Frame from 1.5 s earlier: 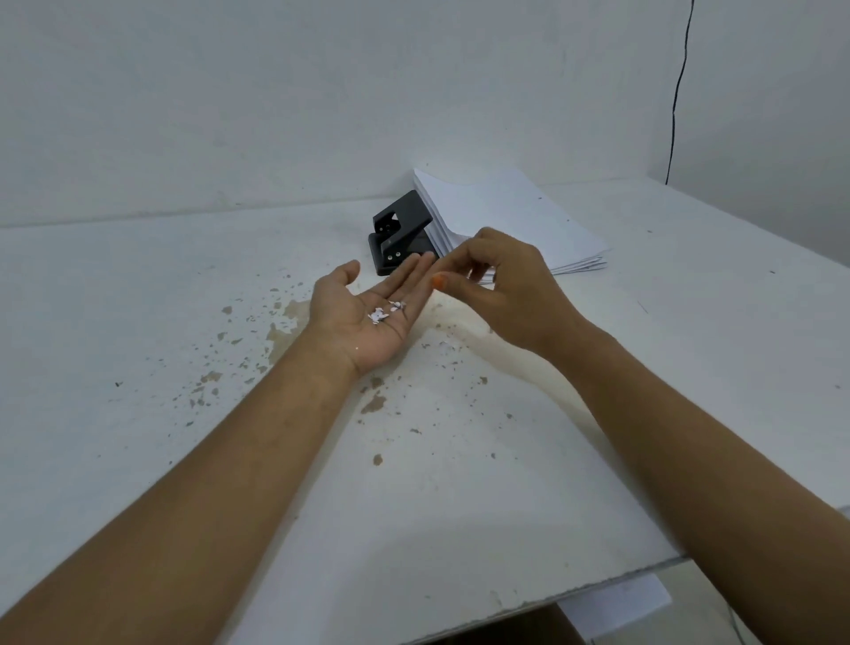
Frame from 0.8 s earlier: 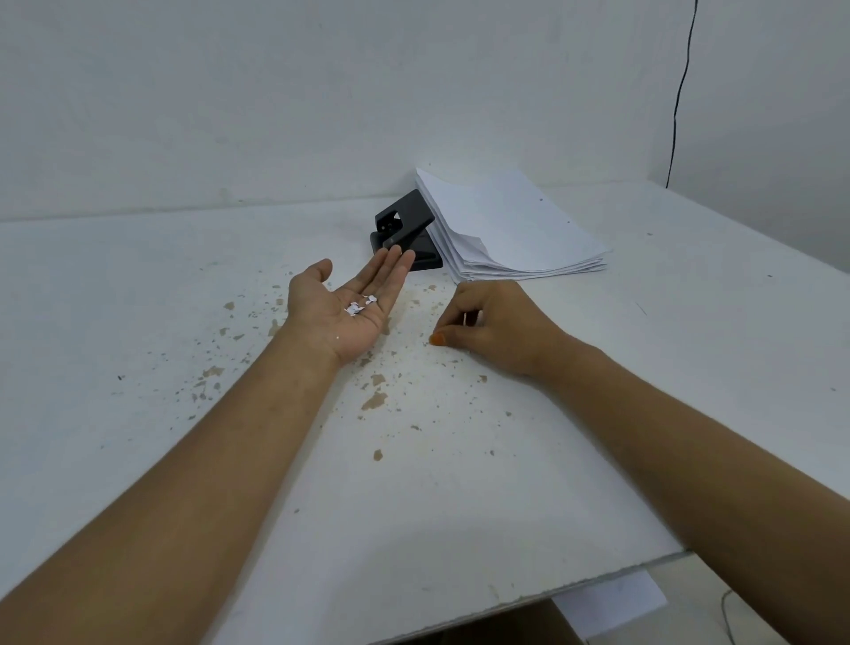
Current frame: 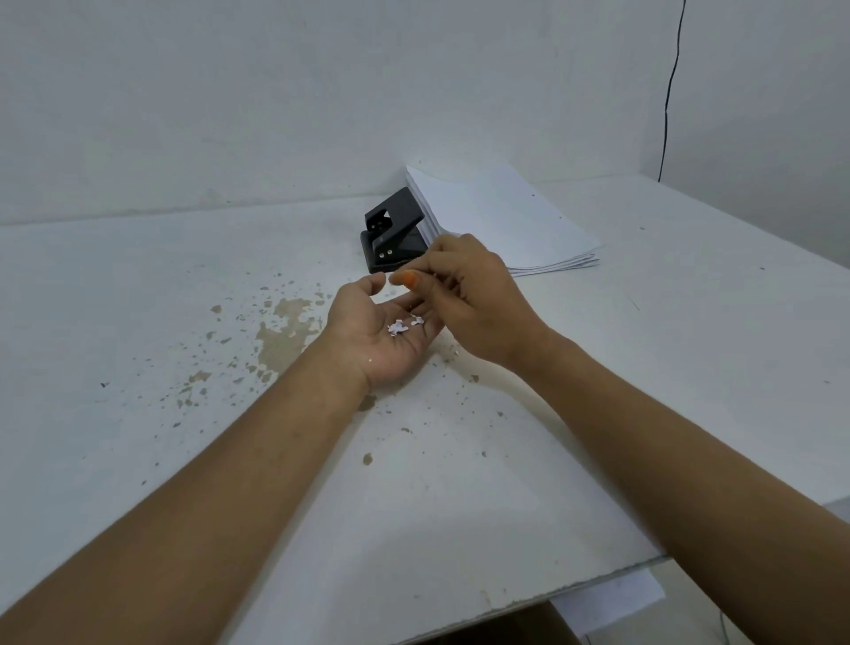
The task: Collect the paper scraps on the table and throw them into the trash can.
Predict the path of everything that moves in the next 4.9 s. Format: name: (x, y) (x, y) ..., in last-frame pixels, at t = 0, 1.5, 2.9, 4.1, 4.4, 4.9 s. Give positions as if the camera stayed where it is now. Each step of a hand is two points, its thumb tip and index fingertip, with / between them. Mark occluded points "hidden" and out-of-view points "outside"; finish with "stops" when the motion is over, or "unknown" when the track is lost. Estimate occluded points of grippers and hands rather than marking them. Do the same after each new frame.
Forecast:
bunch of small white paper scraps: (402, 326) (351, 308) (412, 328) (413, 329) (406, 325) (353, 301)
left hand: (399, 270)/(451, 277) (338, 259)/(392, 256) (408, 269)/(464, 279) (419, 286)/(461, 284) (411, 277)/(459, 277) (365, 258)/(400, 247)
right hand: (405, 274)/(393, 275) (430, 340)/(425, 319) (425, 264)/(419, 274) (434, 272)/(440, 307) (410, 285)/(410, 283) (469, 258)/(450, 260)

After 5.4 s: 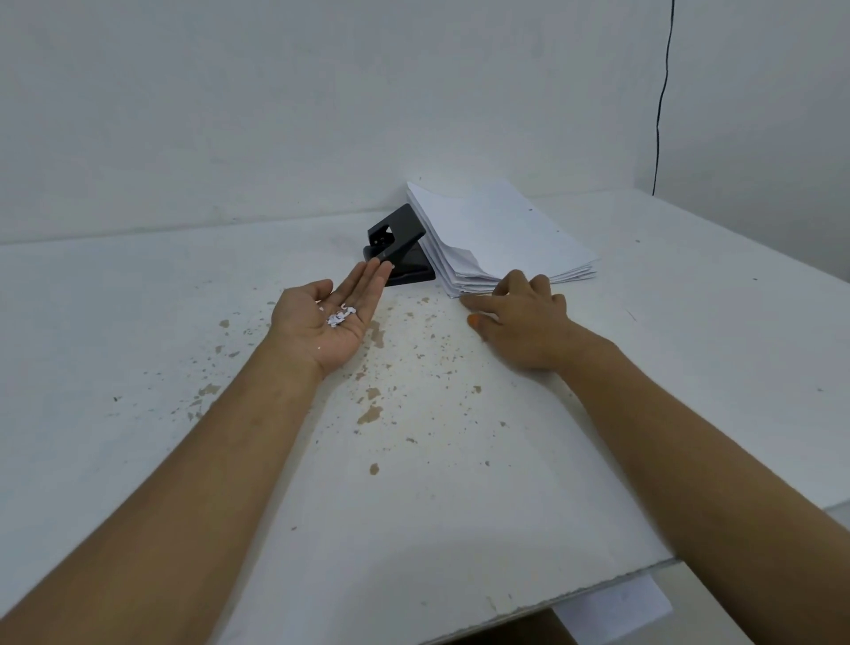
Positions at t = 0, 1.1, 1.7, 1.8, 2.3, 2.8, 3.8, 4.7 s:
bunch of small white paper scraps: (340, 315) (313, 303) (246, 340) (251, 345) (271, 347) (259, 355) outside outside
left hand: (341, 279)/(378, 265) (310, 266)/(349, 245) (238, 302)/(276, 276) (243, 308)/(280, 282) (264, 310)/(302, 282) (257, 315)/(257, 301) outside outside
right hand: (471, 310)/(459, 296) (433, 318)/(434, 331) (355, 327)/(360, 325) (353, 324)/(359, 326) (352, 325)/(360, 342) (317, 333)/(332, 356) outside outside

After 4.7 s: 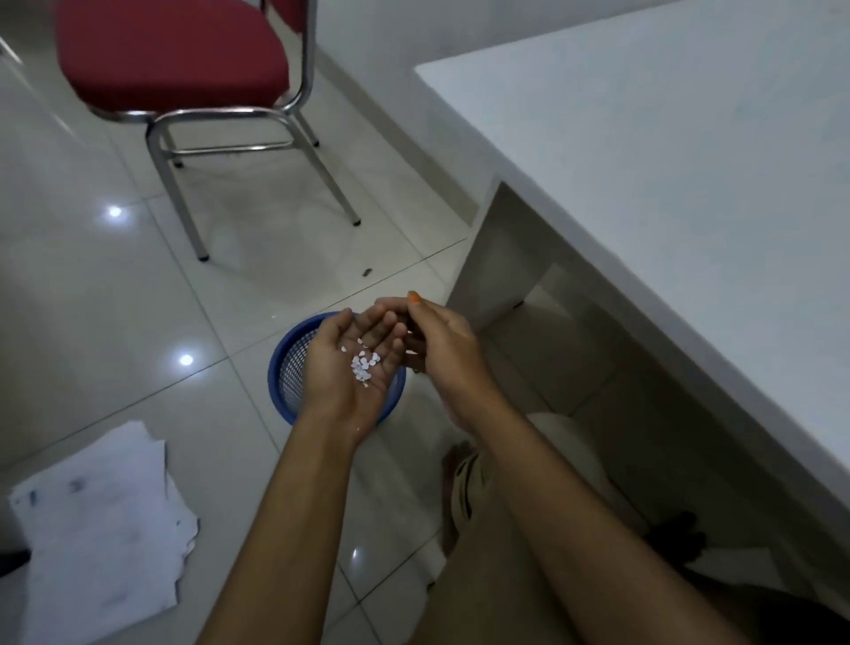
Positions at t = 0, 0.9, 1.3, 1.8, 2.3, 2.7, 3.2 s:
left hand: (356, 309)/(391, 309) (309, 312)/(345, 320) (286, 314)/(321, 322) (279, 311)/(314, 320) (270, 311)/(306, 321) (266, 307)/(300, 315) (261, 309)/(296, 315)
right hand: (411, 300)/(373, 309) (373, 308)/(353, 313) (355, 329)/(340, 330) (342, 347)/(350, 344) (323, 364)/(342, 349) (320, 369)/(343, 354) (334, 368)/(323, 351)

